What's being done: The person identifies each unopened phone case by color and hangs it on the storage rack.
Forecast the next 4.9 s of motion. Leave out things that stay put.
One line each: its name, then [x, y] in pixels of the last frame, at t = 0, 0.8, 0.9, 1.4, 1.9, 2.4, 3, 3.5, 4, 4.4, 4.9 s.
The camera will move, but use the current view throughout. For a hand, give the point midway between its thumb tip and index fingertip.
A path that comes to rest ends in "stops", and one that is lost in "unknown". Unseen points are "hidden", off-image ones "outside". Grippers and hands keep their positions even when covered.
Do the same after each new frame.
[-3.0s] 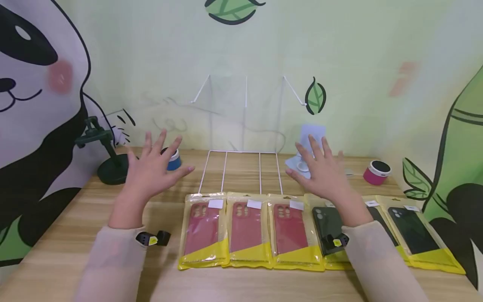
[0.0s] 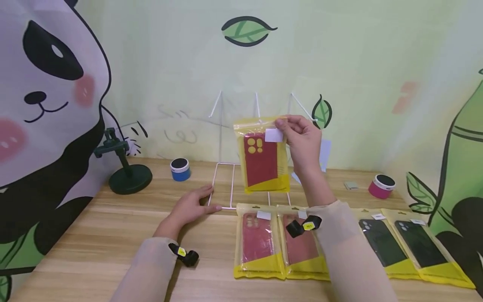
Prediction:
red phone case in yellow pouch: [262, 156] [259, 135] [258, 134] [255, 134] [258, 131] stops
red phone case in yellow pouch: [258, 240] [258, 240] [258, 240] [258, 240] [258, 240] [258, 240] [259, 241] [254, 236] [243, 249] [242, 250] [243, 242]
right hand: [272, 122] [267, 109] [267, 109] [273, 120] [263, 171] [255, 201] [259, 205] [260, 198] [255, 212] [254, 216] [258, 206]

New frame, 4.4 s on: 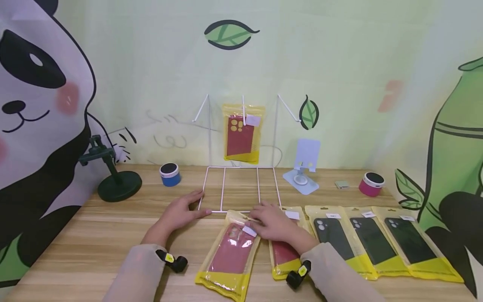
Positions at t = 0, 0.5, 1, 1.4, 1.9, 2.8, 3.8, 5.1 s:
red phone case in yellow pouch: [231, 253] [231, 246] [241, 217] [242, 194] [241, 159] [241, 147] [244, 138] [244, 139]
right hand: [245, 218] [247, 208] [251, 190] [244, 163] [250, 132] [245, 138] [257, 135] [283, 212]

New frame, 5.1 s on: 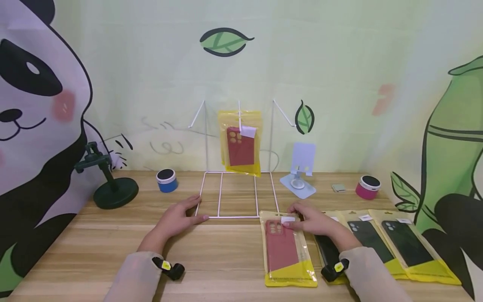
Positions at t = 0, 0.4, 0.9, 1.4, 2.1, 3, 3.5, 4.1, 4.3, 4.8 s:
red phone case in yellow pouch: [285, 248] [284, 252] [286, 239] [286, 231] [262, 200] [242, 167] [248, 168] [249, 161] [249, 161] [238, 158]
right hand: [280, 216] [281, 220] [283, 203] [284, 190] [267, 162] [251, 131] [254, 126] [254, 127] [254, 127] [246, 136]

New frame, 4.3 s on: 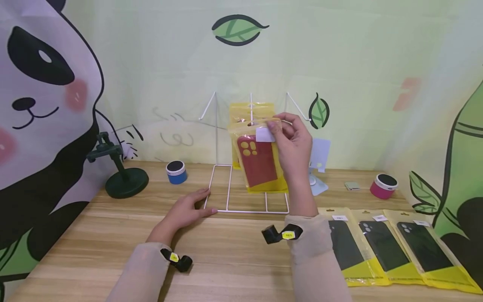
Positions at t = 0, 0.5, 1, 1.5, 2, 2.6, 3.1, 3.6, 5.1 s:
red phone case in yellow pouch: [260, 157] [248, 153] [250, 148] stops
black phone case in yellow pouch: [346, 246] [346, 246] [346, 246] [346, 246] [346, 246] [344, 246] [344, 246] [343, 236] [312, 157]
right hand: [266, 122] [257, 130] [258, 137] [259, 135] [296, 175] [331, 210] [333, 212] [336, 198] [319, 123]

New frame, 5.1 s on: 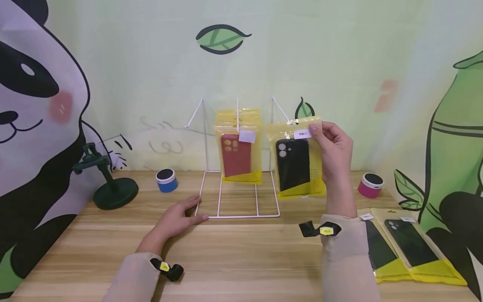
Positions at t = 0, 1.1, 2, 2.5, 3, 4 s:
black phone case in yellow pouch: [296, 159] [285, 143] [281, 142] stops
black phone case in yellow pouch: [375, 245] [375, 245] [375, 245] [358, 244] [342, 244] [329, 232]
right hand: [303, 126] [287, 147] [297, 152] unknown

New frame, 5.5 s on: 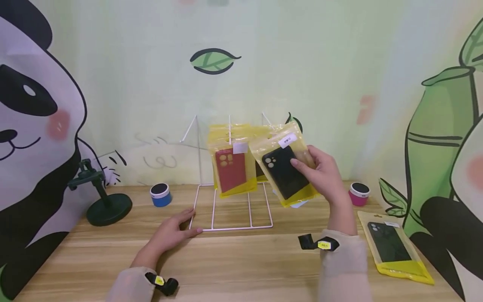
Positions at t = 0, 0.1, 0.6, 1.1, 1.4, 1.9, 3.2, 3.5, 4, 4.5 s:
black phone case in yellow pouch: [285, 165] [288, 167] [292, 167] [289, 168] [279, 160] [274, 160] stops
black phone case in yellow pouch: [391, 245] [391, 245] [391, 245] [391, 245] [391, 245] [391, 245] [377, 239] [355, 240] [339, 238] [335, 244]
right hand: [285, 158] [288, 160] [291, 156] [288, 156] [280, 157] [282, 158] [358, 223] [340, 223] [322, 221] [313, 225]

